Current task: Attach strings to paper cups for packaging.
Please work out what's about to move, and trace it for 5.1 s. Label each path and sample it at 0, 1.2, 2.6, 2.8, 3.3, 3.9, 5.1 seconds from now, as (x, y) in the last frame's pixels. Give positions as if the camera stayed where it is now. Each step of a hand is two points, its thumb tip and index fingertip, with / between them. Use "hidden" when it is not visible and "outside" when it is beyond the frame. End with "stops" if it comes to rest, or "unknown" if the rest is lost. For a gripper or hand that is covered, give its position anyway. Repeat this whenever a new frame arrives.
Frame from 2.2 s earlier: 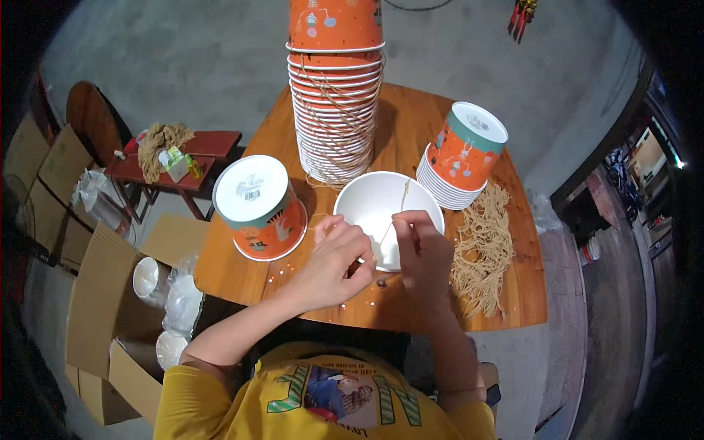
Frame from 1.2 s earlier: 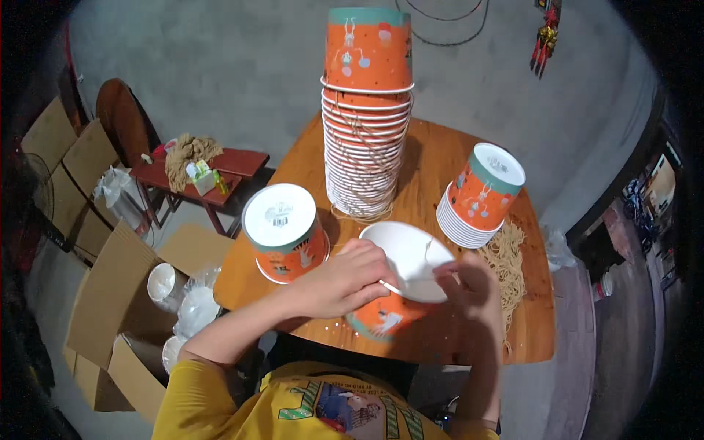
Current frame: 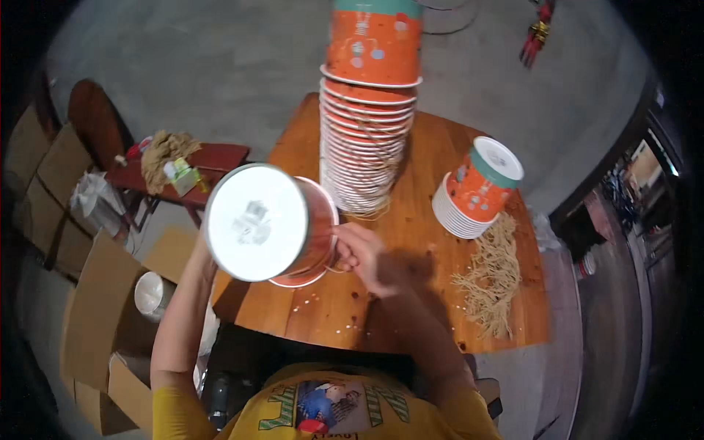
orange paper cup: (271, 225) (296, 223) stops
orange paper cup: hidden hidden (418, 232) (417, 239) (417, 239) (417, 239) (426, 245)
tan string: hidden hidden hidden (496, 275) (438, 300) (410, 295) (436, 261)
left hand: (229, 197)/(247, 193) (442, 249)/(444, 217) (434, 288)/(451, 259) (478, 331)/(490, 276) (414, 320)/(413, 315) (387, 298)/(393, 283) (415, 239)/(425, 228)
right hand: (342, 228)/(337, 238) (512, 158)/(514, 157) (495, 273)/(495, 261) (476, 294)/(477, 287) (461, 300)/(457, 294) (418, 310)/(419, 307) (437, 274)/(445, 269)

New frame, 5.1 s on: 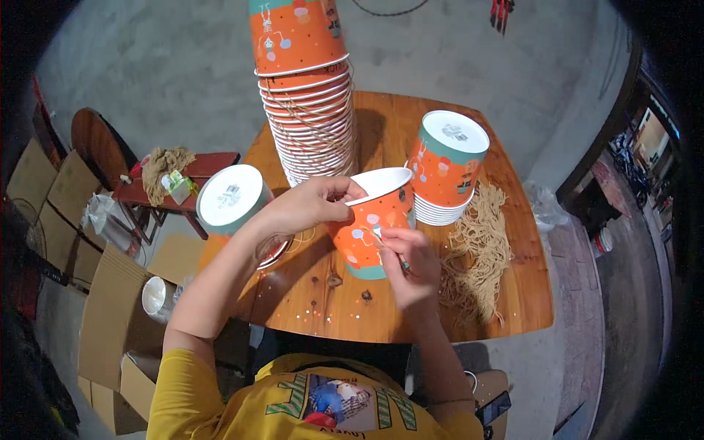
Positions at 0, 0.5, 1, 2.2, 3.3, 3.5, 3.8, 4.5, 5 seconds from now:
tan string: (378, 238) (370, 248) (372, 259) (394, 244) (399, 238) (399, 236) (397, 234) (402, 246) (400, 234)
left hand: (352, 216)/(366, 204) (360, 228)/(379, 213) (364, 253)/(385, 240) (383, 241)/(382, 235) (365, 246)/(384, 219) (365, 247)/(385, 222) (366, 250)/(385, 223) (392, 244)/(393, 238) (403, 234)/(407, 219)
right hand: (383, 252)/(388, 245) (374, 259)/(378, 252) (381, 267)/(381, 259) (395, 253)/(401, 252) (399, 248)/(409, 243) (400, 245)/(409, 242) (398, 244)/(407, 240) (399, 257)/(405, 254) (407, 243)/(408, 242)

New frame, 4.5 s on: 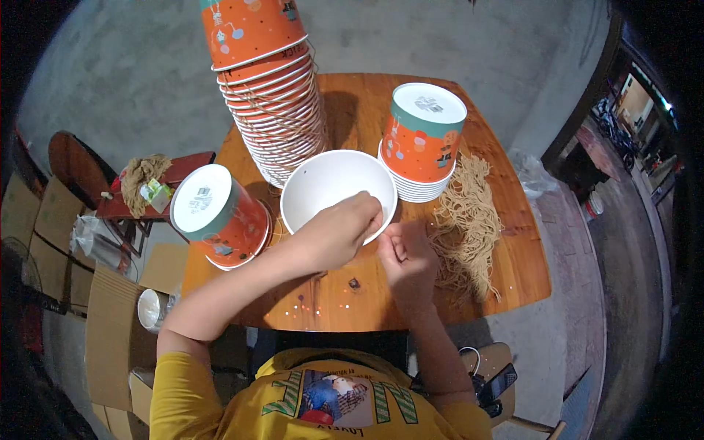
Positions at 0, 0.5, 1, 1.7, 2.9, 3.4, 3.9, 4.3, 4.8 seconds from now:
left hand: (372, 228)/(373, 222) (382, 217)/(386, 200) (375, 225)/(376, 222) (385, 232)/(382, 238) (376, 233)/(384, 219) (378, 232)/(376, 225) (375, 229)/(373, 225) stops
right hand: (382, 240)/(388, 237) (389, 225)/(390, 224) (383, 238)/(388, 234) (399, 221)/(399, 213) (389, 236)/(394, 230) stops

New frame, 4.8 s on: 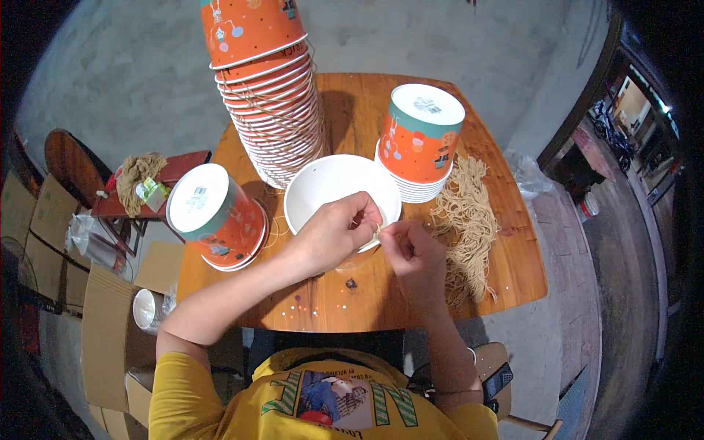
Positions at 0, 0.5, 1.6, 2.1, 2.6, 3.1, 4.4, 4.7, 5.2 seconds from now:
orange paper cup: (342, 208) (342, 208) (342, 208) (342, 207) (336, 205) (372, 222) (365, 220) (347, 209) (349, 204)
tan string: (378, 231) (384, 227) (381, 236) (388, 244) (377, 247) (347, 232) (351, 213) (373, 177) (385, 172)
left hand: (375, 225)/(372, 225) (381, 228)/(382, 211) (369, 231)/(372, 225) (366, 232)/(369, 226) (365, 232)/(363, 223) (339, 260)/(335, 252) (322, 253)/(327, 245) (292, 210)/(304, 197) (407, 270)/(402, 264)
right hand: (384, 237)/(391, 235) (390, 236)/(397, 230) (393, 240)/(396, 237) (399, 244)/(404, 240) (393, 260)/(398, 256) (363, 221)/(366, 219) (371, 199)/(371, 200) (435, 170)/(425, 172) (438, 169)/(425, 162)

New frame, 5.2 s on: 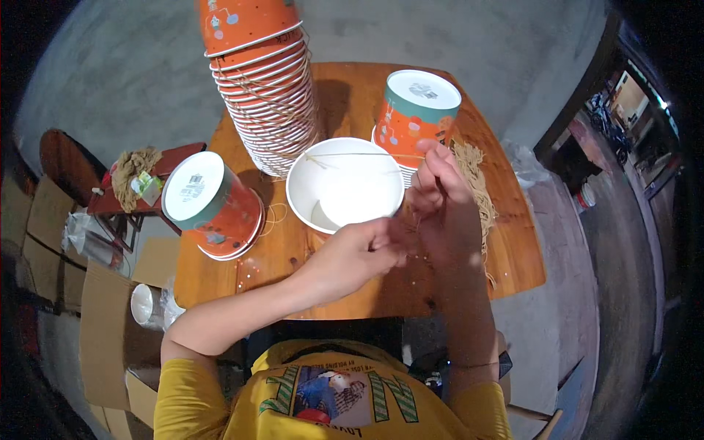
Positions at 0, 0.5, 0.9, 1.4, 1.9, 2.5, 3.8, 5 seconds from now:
orange paper cup: (344, 190) (344, 190) (344, 190) (344, 190) (344, 190) (353, 189) (358, 190) (360, 185)
tan string: (380, 154) (387, 168) (390, 175) (398, 173) (397, 172) (398, 172) (396, 172) (392, 167)
left hand: (404, 253)/(399, 247) (404, 258)/(400, 256) (412, 252)/(405, 229) (372, 270)/(363, 269) (372, 251)/(376, 240) (370, 226)/(364, 214) (372, 212)/(376, 202) (375, 189)/(371, 194)
right hand: (433, 150)/(420, 144) (423, 161)/(411, 156) (420, 169)/(411, 161) (426, 179)/(419, 173) (396, 237)/(388, 221) (396, 236)/(403, 236) (389, 226)/(398, 228) (397, 214)/(402, 206)

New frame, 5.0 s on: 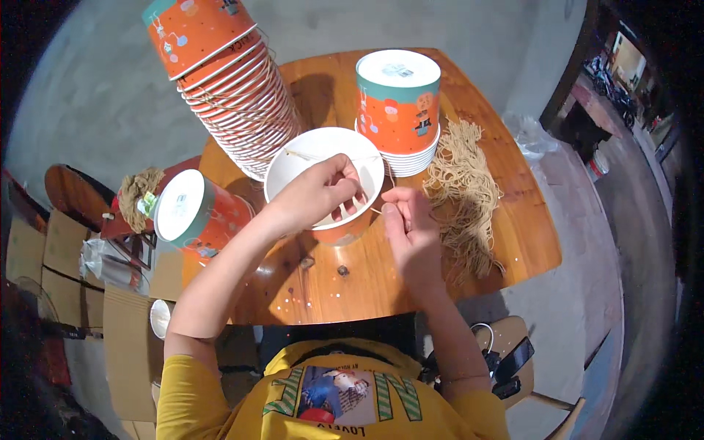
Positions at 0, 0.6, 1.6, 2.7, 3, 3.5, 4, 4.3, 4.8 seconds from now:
orange paper cup: (326, 185) (314, 204) stops
tan string: (372, 158) (358, 157) (355, 163) (371, 194) (378, 193) (378, 194) (377, 205) (376, 205) (369, 204)
left hand: (357, 185)/(353, 189) (360, 201)/(357, 198) (348, 178)/(348, 179) (378, 197)/(380, 201) (386, 210)/(385, 215) (379, 200)/(381, 212) (370, 206)/(377, 206) (363, 209)/(372, 202) (373, 219)/(372, 195)
right hand: (384, 208)/(388, 199) (369, 191)/(367, 195) (364, 193)/(361, 197) (391, 213)/(392, 208) (387, 185)/(386, 189) (389, 207)/(395, 205) (376, 222)/(382, 217) (380, 219)/(383, 213) (378, 214)/(389, 209)

